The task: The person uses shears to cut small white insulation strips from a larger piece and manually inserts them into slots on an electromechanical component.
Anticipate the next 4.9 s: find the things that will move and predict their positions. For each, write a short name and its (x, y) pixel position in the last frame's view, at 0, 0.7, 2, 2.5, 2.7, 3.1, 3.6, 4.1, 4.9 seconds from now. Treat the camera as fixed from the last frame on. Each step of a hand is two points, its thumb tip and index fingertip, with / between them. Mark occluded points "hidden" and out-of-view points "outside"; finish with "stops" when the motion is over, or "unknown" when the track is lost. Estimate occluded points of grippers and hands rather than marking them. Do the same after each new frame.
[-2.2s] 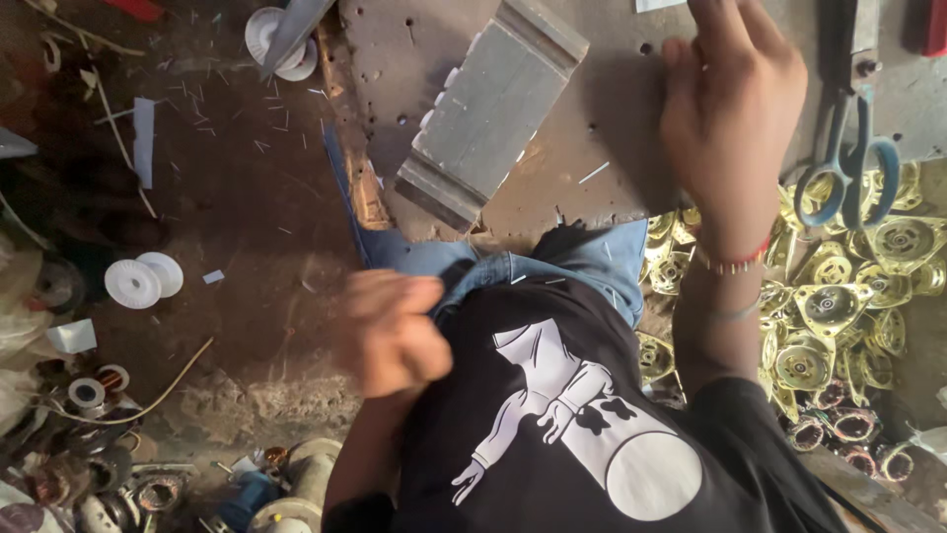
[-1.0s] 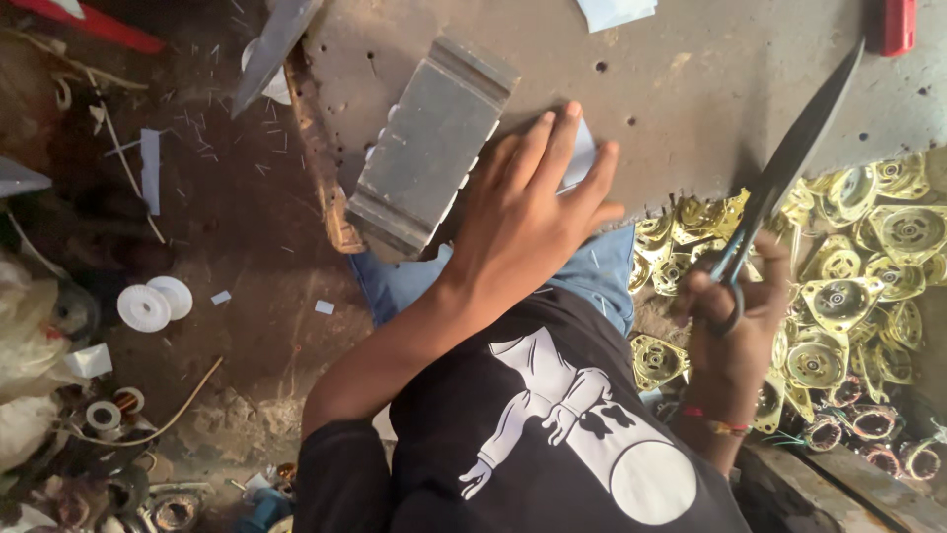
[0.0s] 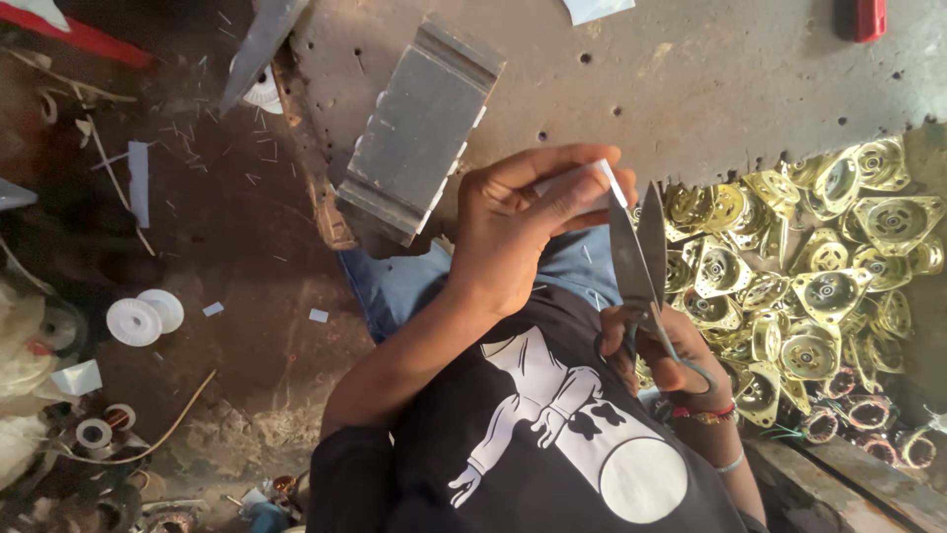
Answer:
blue-handled shears: (645, 296) (633, 295) (625, 299) (622, 292) (712, 245) (799, 86) (819, 88) stops
white insulation strip: (583, 181) (616, 198) (595, 201) (591, 197) (571, 186) (576, 239) (568, 264) (540, 256) (475, 164)
left hand: (593, 181)/(608, 155) (605, 209)/(617, 183) (584, 204)/(593, 180) (582, 204)/(596, 178) (563, 192)/(590, 158) (580, 263)/(561, 263) (541, 259)/(555, 244) (523, 270)/(516, 250) (366, 122)/(384, 114)
right hand: (675, 371)/(610, 338) (606, 370)/(605, 342) (628, 375)/(604, 343) (596, 355)/(613, 327) (673, 291)/(719, 252) (746, 180)/(750, 153) (601, 263)/(595, 255) (534, 268)/(544, 237) (482, 173)/(486, 164)

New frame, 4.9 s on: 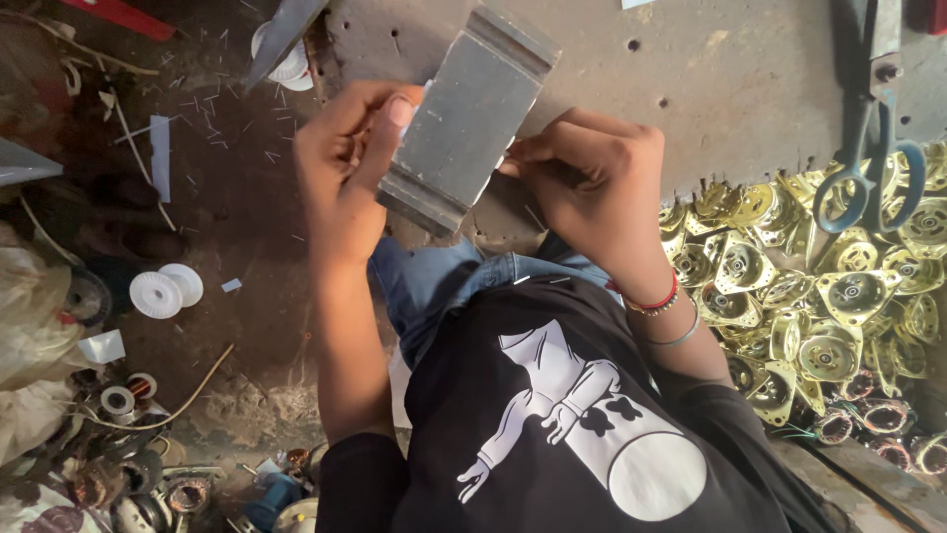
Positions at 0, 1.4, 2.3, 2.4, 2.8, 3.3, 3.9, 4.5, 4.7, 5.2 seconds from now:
blue-handled shears: (883, 83) (883, 83) (883, 83) (883, 83) (883, 83) (879, 94) (820, 203) (802, 218) (786, 228) (676, 294)
white insulation strip: hidden hidden hidden hidden outside (575, 98) (612, 134) (593, 215) (614, 217) (649, 170)
left hand: (399, 104)/(417, 96) (393, 90)/(411, 73) (426, 95)/(434, 79) (432, 95)/(438, 82) (430, 98)/(436, 85) (434, 304)/(417, 301) (647, 193)/(641, 103) (587, 257)/(604, 244) (582, 226)/(590, 187) (615, 162)/(654, 136)
right hand: (514, 162)/(520, 153) (530, 140)/(559, 126) (522, 132)/(547, 124) (518, 130)/(545, 129) (653, 43)/outside (857, 183)/(878, 149) (742, 267)/(793, 213) (739, 277)/(728, 243) (718, 290)/(710, 270) (718, 374)/(637, 338)

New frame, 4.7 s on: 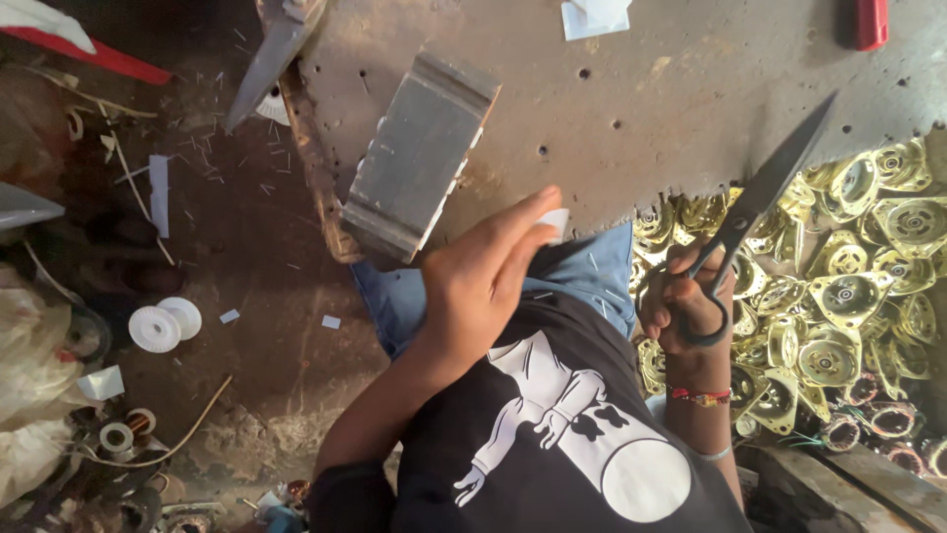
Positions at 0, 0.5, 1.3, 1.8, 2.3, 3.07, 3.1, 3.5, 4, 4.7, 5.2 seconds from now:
blue-handled shears: (738, 225) (635, 295) (628, 295) (664, 299) (625, 288) (623, 293) (623, 294) (638, 295) (739, 103) (741, 74) (741, 74)
white insulation strip: (552, 225) (578, 179) (588, 186) (585, 199) (576, 161) (585, 184) (584, 184) (574, 188) (555, 208) (546, 244) (549, 264)
left hand: (538, 236)/(540, 199) (561, 174)/(595, 147) (591, 194)/(607, 173) (602, 177)/(598, 151) (556, 159)/(587, 132) (588, 191)/(604, 171) (588, 190)/(604, 171) (581, 191)/(602, 180) (572, 210)/(584, 179) (536, 245)/(543, 238) (525, 271)/(529, 246)
right hand: (686, 290)/(679, 271) (683, 370)/(612, 342) (623, 367)/(620, 343) (648, 369)/(637, 335) (652, 363)/(611, 338) (607, 362)/(611, 342) (604, 361)/(611, 343) (618, 358)/(625, 315) (764, 189)/(785, 138) (681, 213)/(681, 208) (590, 260)/(586, 256)

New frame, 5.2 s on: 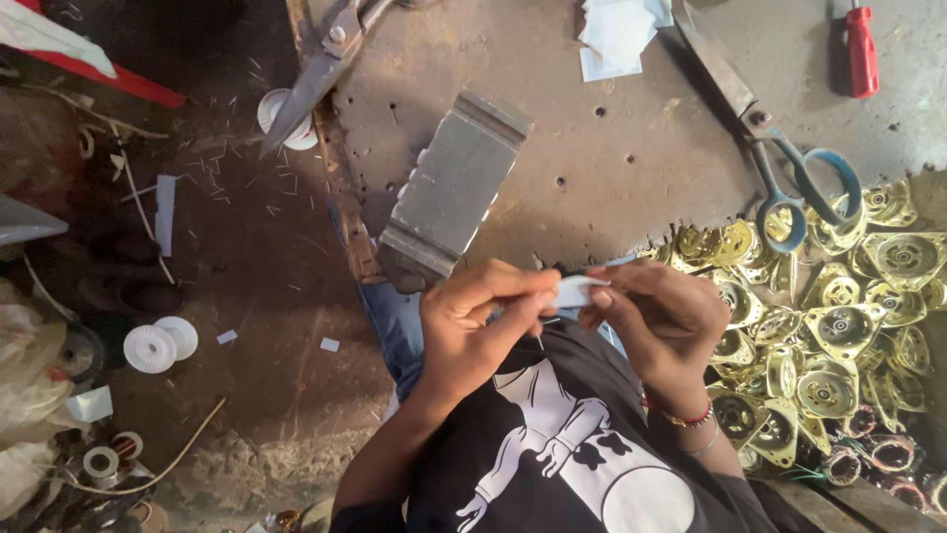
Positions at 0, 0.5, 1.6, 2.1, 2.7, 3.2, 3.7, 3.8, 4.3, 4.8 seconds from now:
blue-handled shears: (761, 126) (761, 126) (761, 126) (761, 126) (761, 126) (761, 126) (748, 121) (743, 123) (738, 221) (733, 242)
grey metal stator core: (454, 187) (454, 187) (452, 178) (439, 166) (444, 170) (446, 178) (434, 172) stops
white insulation strip: (576, 292) (548, 307) (484, 217) (467, 233) (463, 224) hidden hidden hidden hidden hidden
white insulation strip: hidden hidden hidden hidden hidden (595, 94) (565, 151) (571, 157) (597, 185) (591, 214)
left hand: (545, 296)/(550, 272) (540, 302)/(517, 303) (451, 281)/(383, 205) (443, 257)/(377, 186) (465, 240)/(379, 177) (469, 234)/(356, 193) (586, 180)/(605, 131) (587, 153)/(592, 115) (607, 184)/(611, 155) (592, 242)/(618, 210)
right hand: (607, 288)/(603, 283) (567, 328)/(566, 301) (489, 228)/(497, 220) (464, 264)/(491, 227) (466, 215)/(504, 217) (587, 145)/(580, 111) (784, 223)/(778, 202) (767, 230)/(765, 206) (679, 295)/(711, 249) (661, 286)/(666, 283)

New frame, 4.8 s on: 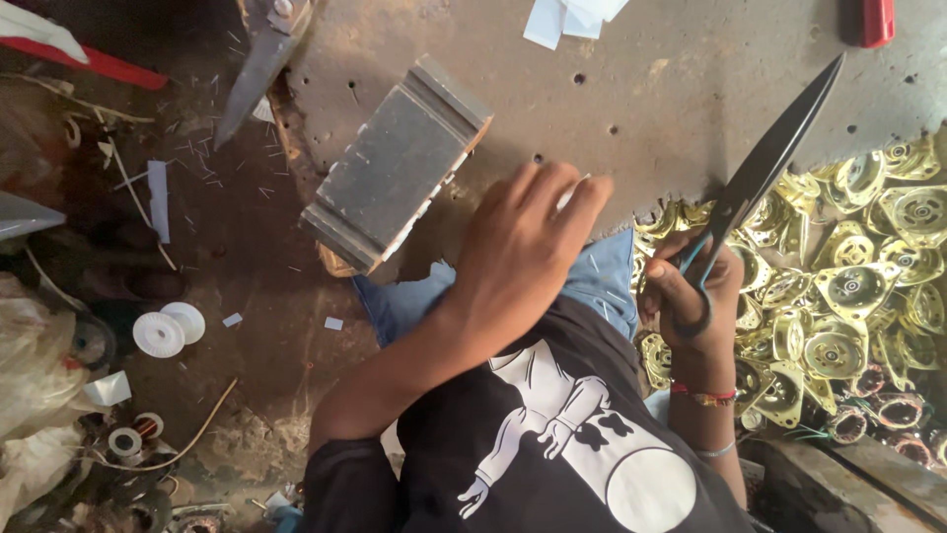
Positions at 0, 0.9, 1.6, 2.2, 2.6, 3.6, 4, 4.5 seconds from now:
blue-handled shears: (725, 216) (611, 303) (607, 305) (608, 307) (598, 299) (602, 302) (599, 306) (596, 299)
left hand: (572, 223)/(597, 189) (565, 201)/(576, 175) (572, 214)/(586, 193) (554, 194)/(564, 161) (560, 197)/(565, 164) (543, 187)/(557, 161) (549, 194)/(560, 170) (568, 201)/(582, 176)
right hand: (652, 265)/(658, 261) (621, 379)/(592, 339) (573, 356)/(586, 322) (631, 380)/(588, 341) (603, 375)/(578, 334) (620, 379)/(585, 338) (610, 380)/(584, 345) (562, 351)/(584, 333)

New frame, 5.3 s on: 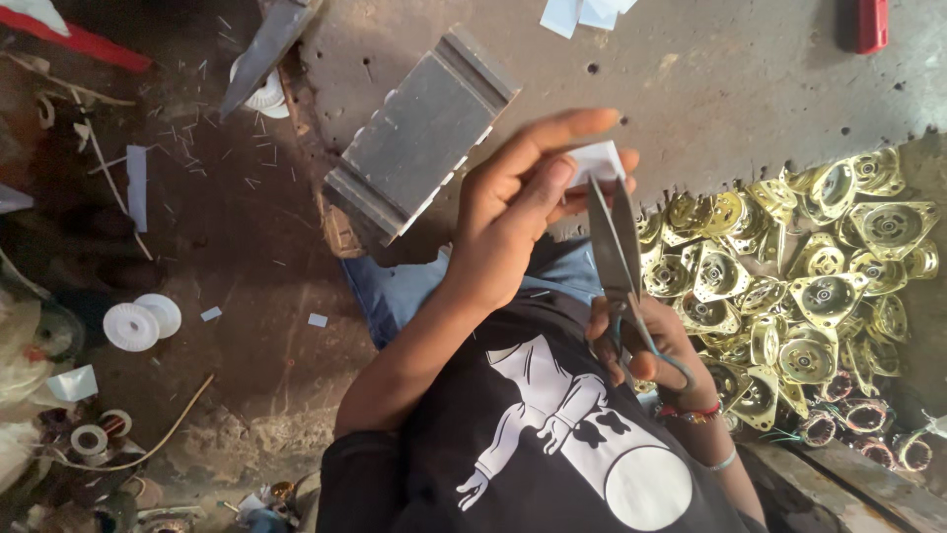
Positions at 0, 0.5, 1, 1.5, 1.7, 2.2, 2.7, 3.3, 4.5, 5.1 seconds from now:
blue-handled shears: (621, 293) (618, 306) (620, 300) (787, 120) (806, 75) stops
white insulation strip: (595, 163) (597, 192) (606, 194) (572, 177) (594, 223) (574, 272) (558, 283) (467, 181) (453, 178) (457, 180)
left hand: (563, 169)/(591, 137) (586, 195)/(596, 170) (595, 199)/(605, 180) (557, 183)/(567, 156) (576, 236)/(576, 240) (543, 273)/(551, 253) (544, 287)/(527, 275) (313, 275)/(248, 182) (363, 248)/(369, 111) (371, 249)/(368, 114)
right hand: (643, 367)/(596, 336) (632, 382)/(594, 342) (625, 376)/(593, 336) (755, 219)/(776, 176) (765, 176)/(778, 155) (610, 269)/(605, 261) (555, 304)/(560, 270) (493, 188)/(488, 176) (477, 166)/(495, 161) (479, 179)/(494, 177)

